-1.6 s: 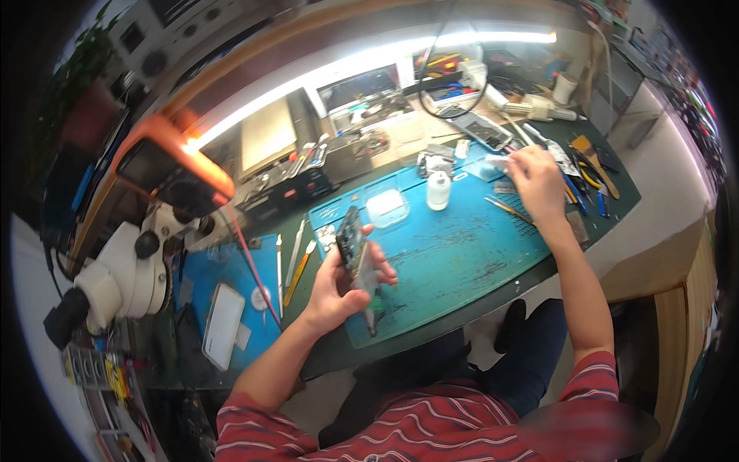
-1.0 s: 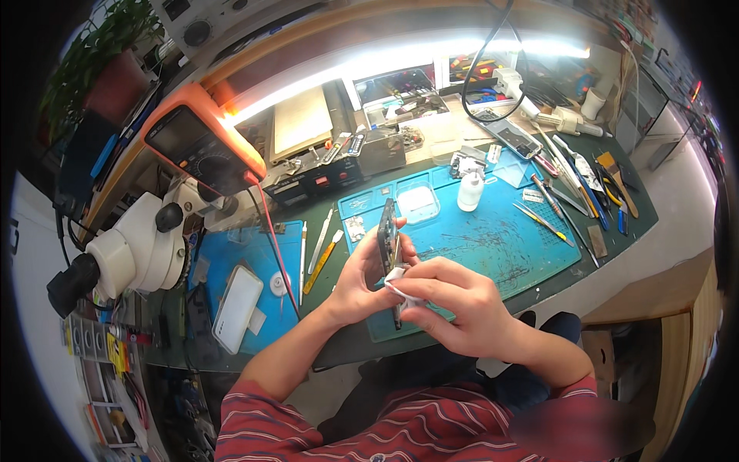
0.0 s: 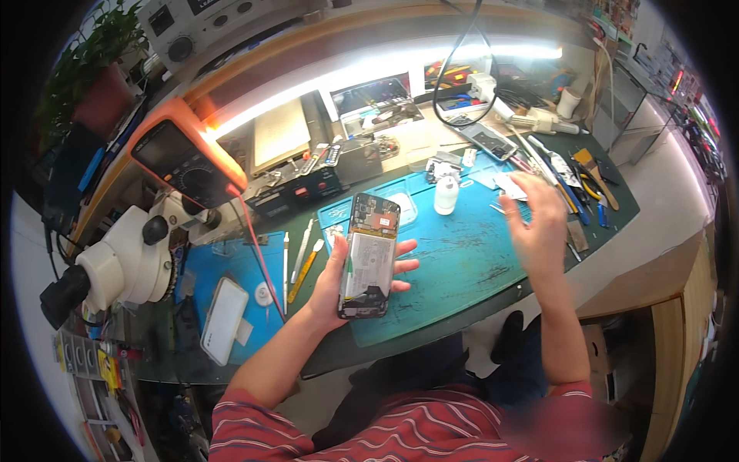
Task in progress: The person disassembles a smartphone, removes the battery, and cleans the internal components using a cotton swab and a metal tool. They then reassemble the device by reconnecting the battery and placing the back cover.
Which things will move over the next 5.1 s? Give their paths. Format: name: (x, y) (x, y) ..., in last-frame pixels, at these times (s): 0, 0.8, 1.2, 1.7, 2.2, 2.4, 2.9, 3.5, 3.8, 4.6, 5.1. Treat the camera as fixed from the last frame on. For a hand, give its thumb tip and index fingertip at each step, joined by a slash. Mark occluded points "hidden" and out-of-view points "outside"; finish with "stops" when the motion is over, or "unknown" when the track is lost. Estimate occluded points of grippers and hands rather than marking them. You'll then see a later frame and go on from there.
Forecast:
opened smartphone with exposed battery: (369, 256) (391, 276) (389, 275) (389, 274) (388, 273) (388, 273) (387, 273) (388, 271) (386, 269) (385, 264) (380, 264)
small translucent squeeze bottle: (446, 195) (402, 270) (397, 265) (394, 264) (416, 241) (416, 236) (411, 238) (478, 178) (488, 183) (479, 194) (479, 194)
left hand: (333, 230)/(395, 226) (366, 237)/(418, 243) (363, 236)/(416, 237) unknown
right hand: (497, 203)/(514, 176) (421, 280)/(398, 254) (418, 278)/(389, 255) (415, 276)/(384, 254) (427, 256)/(404, 227) (433, 251)/(406, 222) (434, 253)/(398, 227) (473, 193)/(475, 157) (481, 191)/(495, 168) (452, 455)/(431, 461) outside

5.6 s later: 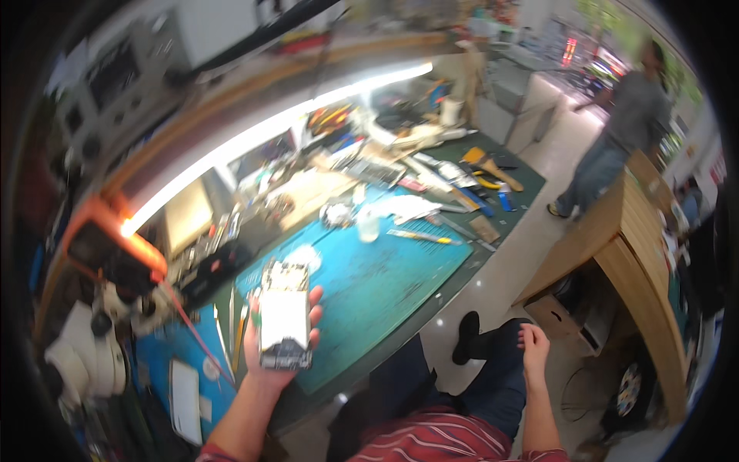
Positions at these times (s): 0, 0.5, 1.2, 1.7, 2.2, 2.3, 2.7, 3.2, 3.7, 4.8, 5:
opened smartphone with exposed battery: (285, 315) hidden hidden hidden (269, 314) (270, 315) (281, 313) (263, 318) (260, 338) (270, 306) (269, 305)
right hand: (521, 331)/(523, 329) (497, 328)/(524, 318) (501, 324)/(524, 313) (501, 324)/(524, 315) (508, 319)/(525, 313) (508, 319)/(525, 313) (523, 357)/(521, 360) (473, 394)/(469, 400) (474, 386)/(469, 393) (267, 341)/(288, 322) (267, 322)/(277, 318)

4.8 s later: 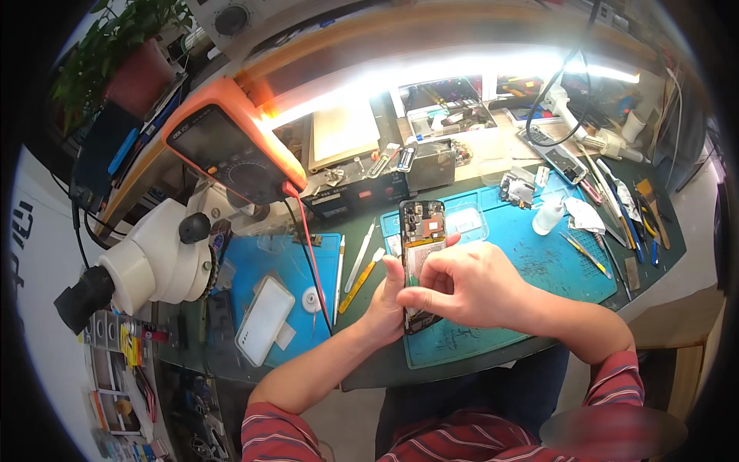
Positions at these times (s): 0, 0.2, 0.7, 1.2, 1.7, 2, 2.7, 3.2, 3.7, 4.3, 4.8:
opened smartphone with exposed battery: (423, 261) (423, 259) (414, 260) (413, 260) (408, 266) (408, 265) (410, 270) (412, 276) (426, 286) (424, 287) (420, 284)
left hand: (380, 250)/(448, 241) (380, 245)/(449, 236) (407, 255)/(431, 248) (393, 243)/(429, 245) (382, 242)/(426, 258) (378, 245)/(427, 268) (390, 257)/(434, 276) (407, 266)/(429, 285) (435, 277)/(453, 281) (427, 276)/(442, 277) (422, 272)/(432, 259)
right hand: (408, 301)/(438, 287) (417, 280)/(428, 278) (407, 286)/(397, 263) (408, 287)/(411, 280) (409, 291)/(409, 286) (405, 296)/(417, 292) (404, 307)/(424, 319) (418, 310)/(426, 319) (426, 317)/(432, 327) (427, 314)/(443, 334) (416, 315)/(430, 324)

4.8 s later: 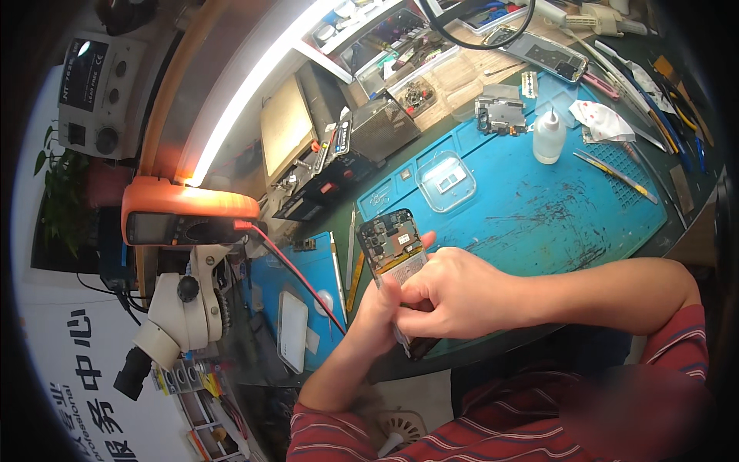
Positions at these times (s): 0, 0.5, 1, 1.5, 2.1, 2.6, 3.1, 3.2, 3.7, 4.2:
opened smartphone with exposed battery: (400, 277) (403, 277) (407, 279) (409, 280) (409, 288) (396, 276) (408, 265) (409, 259) stops
left hand: (376, 278)/(423, 234) (391, 289)/(429, 236) (393, 289)/(431, 243) (395, 293)/(434, 247) (377, 306)/(436, 255) (367, 267)/(421, 237) (329, 277)/(427, 217) (333, 275)/(428, 224) (361, 244)/(430, 229) (365, 249)/(432, 238)
right hand: (401, 316)/(425, 318) (407, 316)/(423, 316) (410, 321)/(427, 324) (413, 321)/(433, 328) (406, 326)/(444, 332) (392, 294)/(436, 304) (401, 306)/(439, 299) (398, 298)/(433, 295) (400, 296)/(426, 294) (400, 293)/(427, 298)

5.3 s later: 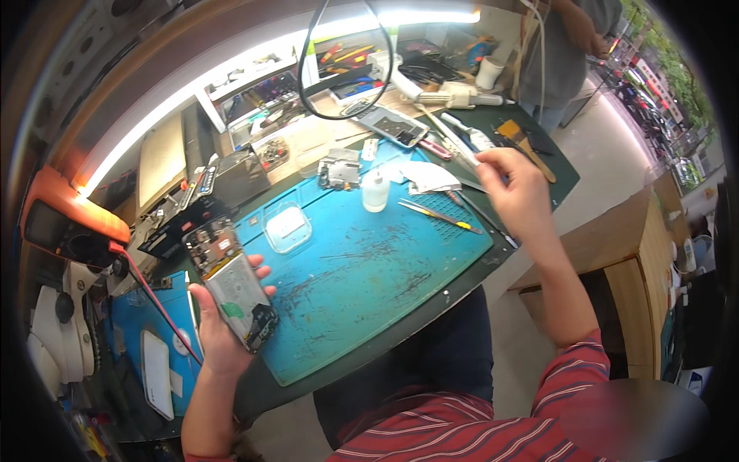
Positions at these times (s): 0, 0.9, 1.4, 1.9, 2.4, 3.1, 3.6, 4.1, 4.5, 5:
opened smartphone with exposed battery: (233, 285) (253, 314) (279, 293) (280, 284) (281, 285) (277, 284) (277, 286) (279, 290) (280, 289) (265, 289)
long metal pry tool: (485, 217) (478, 221) (532, 186) (406, 280) (393, 295) (407, 294) (406, 295) (398, 318) (386, 271) (340, 307)
left hand: (185, 284)/(240, 251) (259, 347)/(233, 273) (289, 324)/(251, 262) (296, 316)/(256, 252) (311, 325)/(257, 251) (300, 314)/(250, 251) (296, 317)/(251, 256) (308, 330)/(258, 266) (215, 330)/(253, 266) (194, 282)/(233, 245)
right hand: (484, 169)/(481, 161) (495, 231)/(500, 227) (519, 242)/(517, 226) (357, 290)/(351, 281) (343, 296)/(336, 285) (360, 299)/(355, 288) (360, 300)/(353, 291) (357, 303)/(344, 296) (339, 274)/(328, 265) (289, 286)/(280, 266)

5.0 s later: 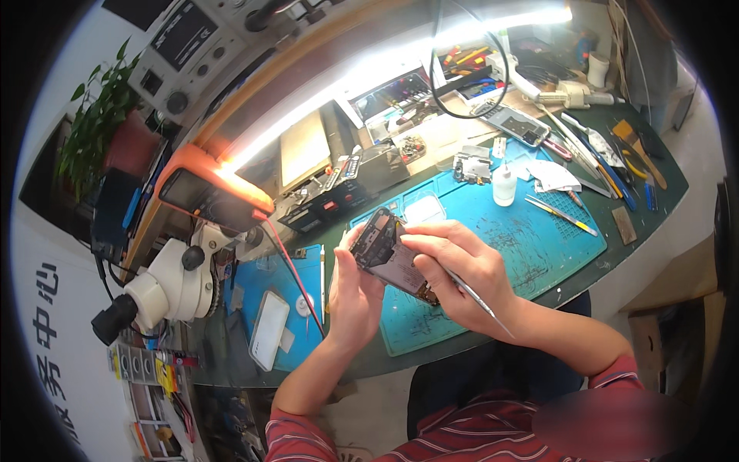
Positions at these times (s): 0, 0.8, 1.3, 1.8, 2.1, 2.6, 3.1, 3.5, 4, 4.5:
opened smartphone with exposed battery: (400, 261) (406, 255) (409, 254) (410, 256) (414, 260) (417, 273) (416, 292) (417, 292) (411, 297) (393, 282)
long metal pry tool: (463, 286) (486, 210) (488, 217) (497, 229) (507, 211) (512, 271) (509, 293) (509, 282) (504, 280) (493, 362)
left hand: (334, 249)/(373, 223) (337, 237)/(377, 217) (336, 233)/(377, 214) (337, 233)/(381, 218) (340, 234)/(386, 222) (396, 283)/(381, 237) (420, 303)/(377, 238) (411, 295)/(385, 243) (414, 293)/(381, 247) (397, 280)/(368, 238)
right hand: (423, 259)/(417, 240) (433, 220)/(427, 224) (434, 218)/(426, 218) (438, 219)/(429, 221) (450, 215)/(439, 226) (443, 268)/(438, 260) (437, 293)/(430, 283) (441, 288)/(433, 284) (434, 295)/(423, 290) (439, 337)/(438, 328)

